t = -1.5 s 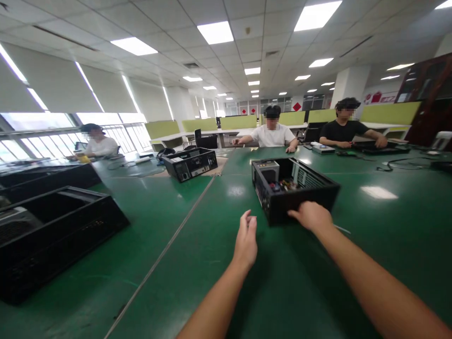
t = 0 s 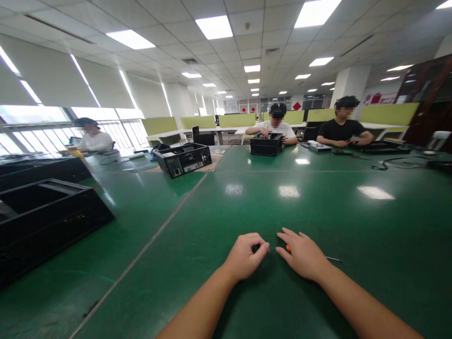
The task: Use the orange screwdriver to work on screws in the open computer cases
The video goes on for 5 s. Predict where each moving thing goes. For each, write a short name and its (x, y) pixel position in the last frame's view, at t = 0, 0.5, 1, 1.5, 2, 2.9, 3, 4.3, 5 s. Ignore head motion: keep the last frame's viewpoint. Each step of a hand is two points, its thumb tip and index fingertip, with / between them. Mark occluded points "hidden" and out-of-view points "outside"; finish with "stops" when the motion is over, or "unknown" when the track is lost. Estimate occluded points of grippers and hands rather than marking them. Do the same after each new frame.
orange and black screwdriver: (304, 252) (304, 252) (304, 252) (296, 245) (302, 222) (281, 241) (286, 243) (282, 237) (294, 215)
open black computer case with dark fan and yellow-labelled power supply: (266, 144) (266, 144) (266, 144) (266, 144) (266, 144) (266, 144) (266, 144) (266, 144) (274, 170)
left hand: (268, 244)/(268, 255) (269, 246)/(269, 256) (270, 247)/(270, 257) (270, 247)/(269, 258) (265, 242)/(265, 253) (267, 244)/(266, 256) (267, 244)/(266, 256) (256, 202)/(259, 190) (270, 181)/(264, 170)

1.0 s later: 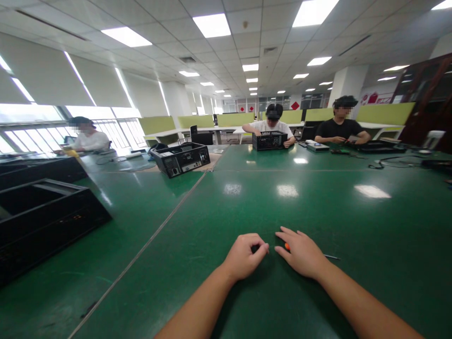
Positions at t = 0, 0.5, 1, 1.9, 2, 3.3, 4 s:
orange and black screwdriver: (302, 250) (294, 243) (301, 221) (279, 239) (285, 242) (281, 236) (292, 214)
open black computer case with dark fan and yellow-labelled power supply: (270, 141) (270, 141) (270, 141) (270, 141) (270, 141) (270, 141) (270, 170)
left hand: (268, 246)/(268, 256) (269, 246)/(268, 256) (264, 241)/(264, 252) (266, 243)/(265, 255) (266, 243)/(265, 254) (255, 201)/(258, 189) (269, 180)/(263, 169)
right hand: (277, 248)/(276, 233) (284, 238)/(275, 226) (294, 223)/(290, 213) (279, 247)/(277, 245) (281, 247)/(276, 242) (276, 244)/(271, 237) (288, 220)/(284, 206)

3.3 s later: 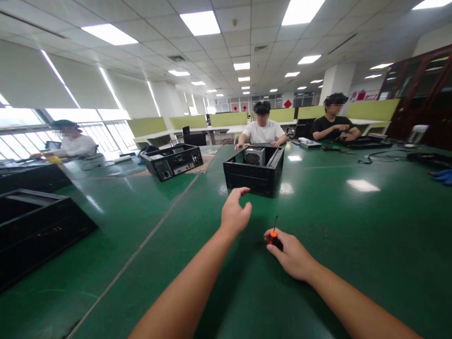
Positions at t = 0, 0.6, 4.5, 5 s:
orange and black screwdriver: (274, 236) (284, 214) (270, 246) hidden
open black computer case with dark fan and yellow-labelled power supply: (254, 169) (258, 171) outside (247, 214)
left hand: (247, 203)/(250, 190) (261, 180)/(255, 169) unknown
right hand: (270, 245)/(264, 239) (280, 220)/(276, 207) (295, 244)/(259, 213) unknown

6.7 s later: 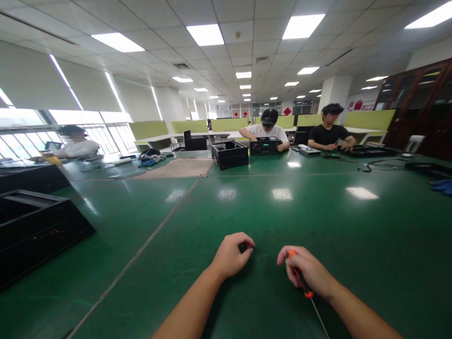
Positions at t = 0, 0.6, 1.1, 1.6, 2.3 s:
orange and black screwdriver: (305, 286) (290, 249) (279, 259) (278, 260) (273, 260)
right hand: (286, 261)/(278, 262) (279, 259)/(275, 249) (273, 268)/(269, 268) (273, 269)/(271, 273) (270, 268)/(275, 277)

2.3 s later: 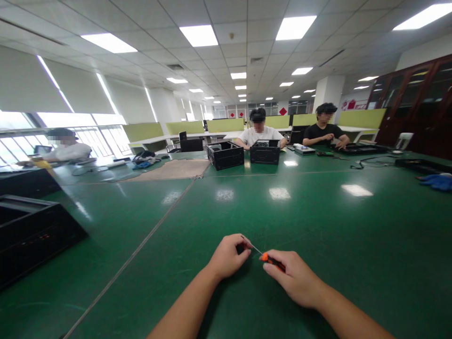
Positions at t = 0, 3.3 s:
orange and black screwdriver: (267, 258) (301, 288)
right hand: (264, 266)/(269, 274) (292, 306)/(307, 295)

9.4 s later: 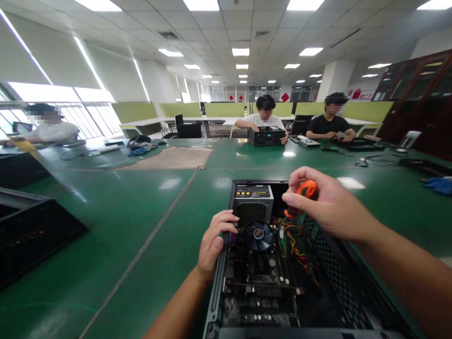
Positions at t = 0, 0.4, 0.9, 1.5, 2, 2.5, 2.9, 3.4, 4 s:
orange and black screwdriver: (299, 200) (279, 210) (277, 212) (277, 211) (276, 213) (280, 211) (255, 226) (256, 222) (250, 224)
open black computer case with dark fan and yellow-labelled power supply: (286, 264) (279, 252) stops
right hand: (286, 198)/(294, 193) (272, 214)/(271, 210) (271, 215)/(269, 213) (271, 215)/(268, 213) (273, 215)/(263, 208) (277, 215)/(271, 214) (256, 225)/(243, 221) (259, 221)/(245, 214) (244, 228)/(236, 219)

